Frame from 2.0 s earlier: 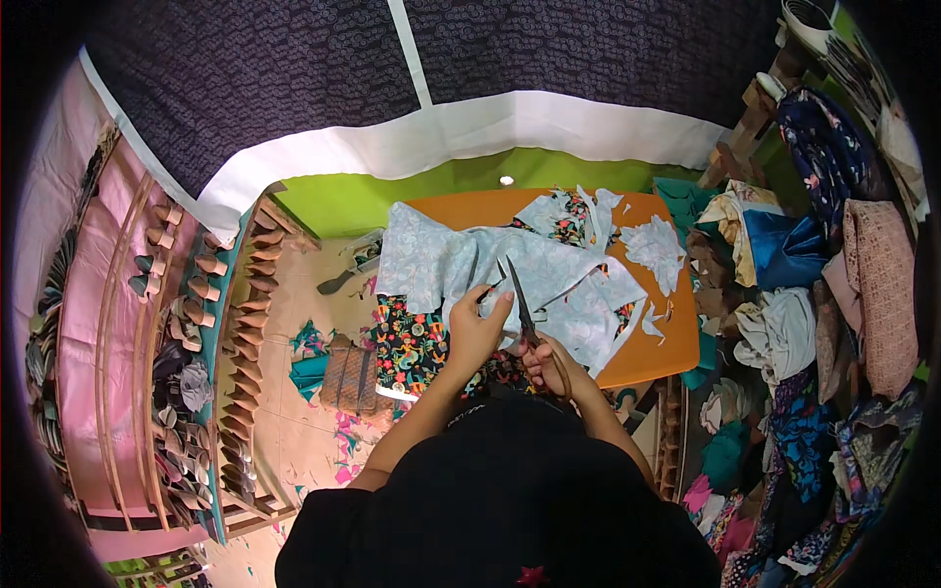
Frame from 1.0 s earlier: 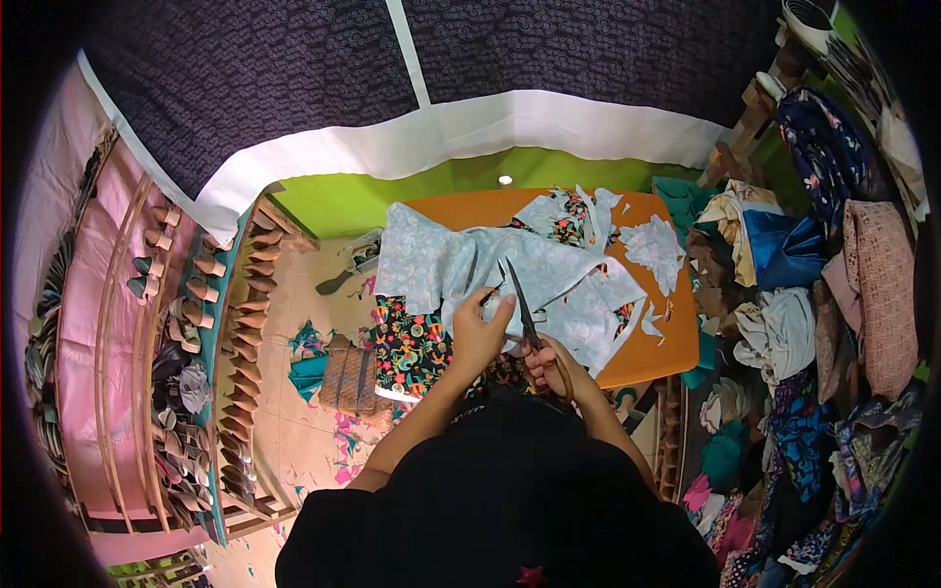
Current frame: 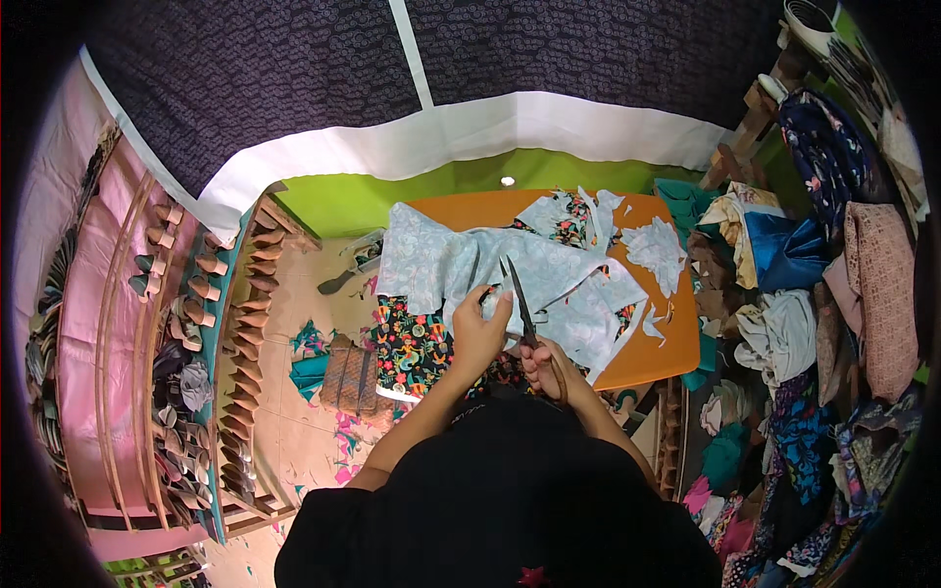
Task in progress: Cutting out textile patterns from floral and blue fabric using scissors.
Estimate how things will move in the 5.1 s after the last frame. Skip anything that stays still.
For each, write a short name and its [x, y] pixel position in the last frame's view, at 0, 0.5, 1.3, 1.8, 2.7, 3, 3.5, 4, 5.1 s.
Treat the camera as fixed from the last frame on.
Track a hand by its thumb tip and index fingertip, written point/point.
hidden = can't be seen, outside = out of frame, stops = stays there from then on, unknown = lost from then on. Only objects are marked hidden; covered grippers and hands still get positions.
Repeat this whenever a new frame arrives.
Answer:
large metal scissors: [528, 320] [530, 320] [532, 322] [534, 322] [539, 326] [538, 331] [538, 335] [541, 335] [534, 326]
left hand: [507, 294]/[503, 298] [510, 297]/[505, 301] [509, 297]/[503, 301] [511, 299]/[506, 304] [505, 304]/[504, 307] [500, 305]/[501, 306] [499, 309]/[500, 312] [497, 311]/[494, 310] [500, 290]/[500, 292]
right hand: [533, 349]/[528, 355] [542, 354]/[527, 351] [537, 351]/[540, 356] [541, 349]/[542, 358] [537, 349]/[539, 361] [559, 357]/[547, 365] [537, 360]/[540, 363] [546, 356]/[553, 371] [540, 344]/[534, 364]

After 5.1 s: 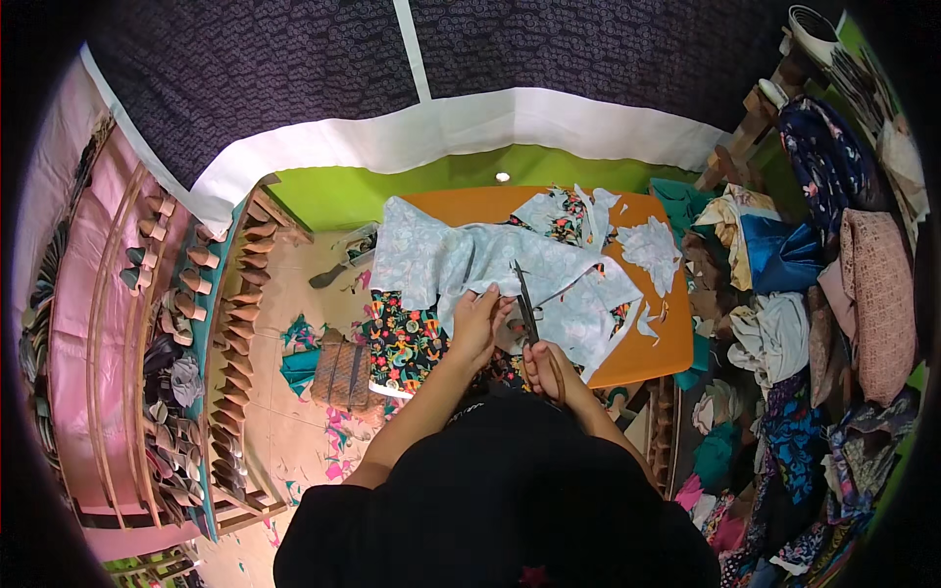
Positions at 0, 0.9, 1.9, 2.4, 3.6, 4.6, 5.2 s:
large metal scissors: [531, 323] [518, 337] [523, 319] [526, 317] [528, 318] [529, 317] [556, 310]
left hand: [497, 287]/[497, 289] [496, 287]/[479, 279] [501, 292]/[492, 286] stops
right hand: [537, 342]/[530, 362] [530, 360]/[517, 367] [531, 341]/[517, 349] [533, 343]/[523, 346] [544, 349]/[523, 348] [542, 335]/[518, 346] [559, 332]/[546, 340]

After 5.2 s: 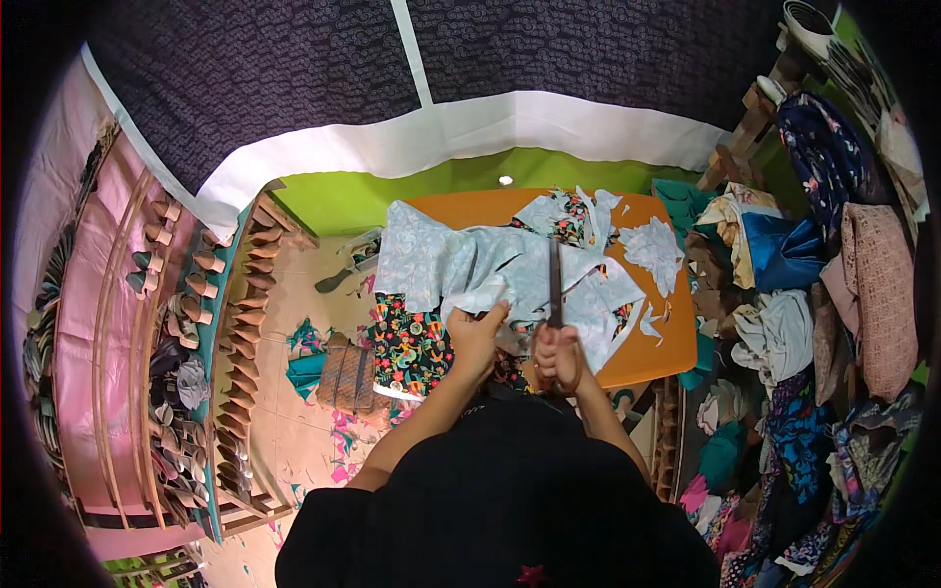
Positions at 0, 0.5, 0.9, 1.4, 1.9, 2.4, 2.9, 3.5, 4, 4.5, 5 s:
large metal scissors: [556, 310] [565, 301] [578, 290] [577, 289] [582, 294] [564, 300] [534, 338] [523, 320] stops
left hand: [504, 299]/[494, 290] [500, 297]/[491, 286] [514, 310]/[505, 295] [520, 314]/[512, 311] [519, 315]/[511, 316] [501, 298]/[480, 289] [485, 286]/[457, 276] [501, 294]/[471, 286] [494, 292]/[464, 284] [492, 291]/[460, 283] [497, 296]/[468, 285]
right hand: [559, 332]/[547, 341] [530, 331]/[549, 332] [529, 316]/[552, 315] [533, 324]/[551, 318] [539, 323]/[554, 313] [544, 321]/[547, 333] [543, 351]/[530, 378] [539, 345]/[516, 351] [525, 350]/[532, 353] [548, 338]/[526, 352] [542, 353]/[530, 350]

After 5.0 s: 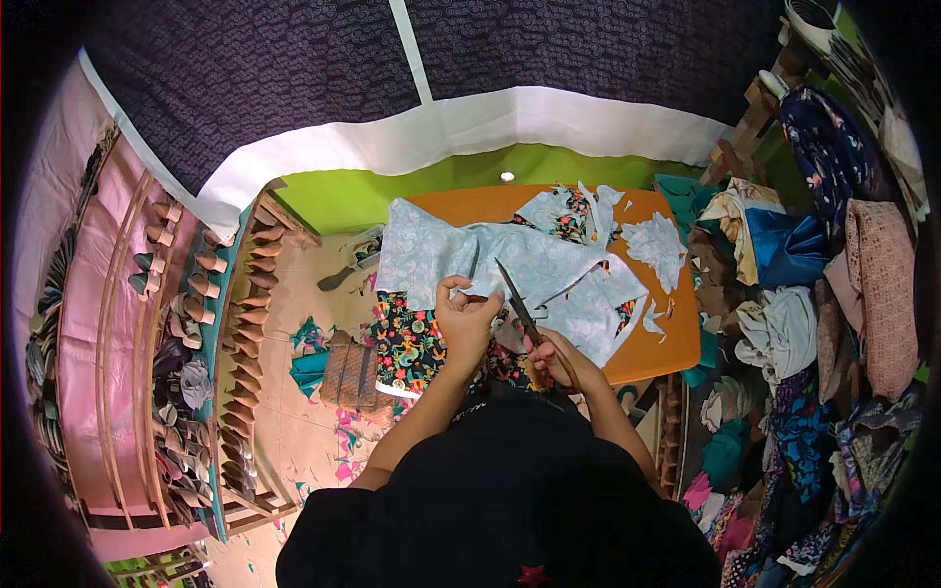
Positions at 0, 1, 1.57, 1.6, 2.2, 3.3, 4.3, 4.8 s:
left hand: [499, 294]/[470, 283] [498, 297]/[474, 280] [502, 300]/[482, 268] [503, 301]/[482, 268] [504, 305]/[484, 265] [505, 314]/[487, 261] [495, 323]/[487, 267] unknown
right hand: [545, 351]/[532, 348] [530, 338]/[539, 353] [535, 356]/[541, 354] [536, 359]/[542, 354] [533, 347]/[540, 358] [561, 356]/[545, 362] [543, 351]/[550, 365] [540, 349]/[544, 365]

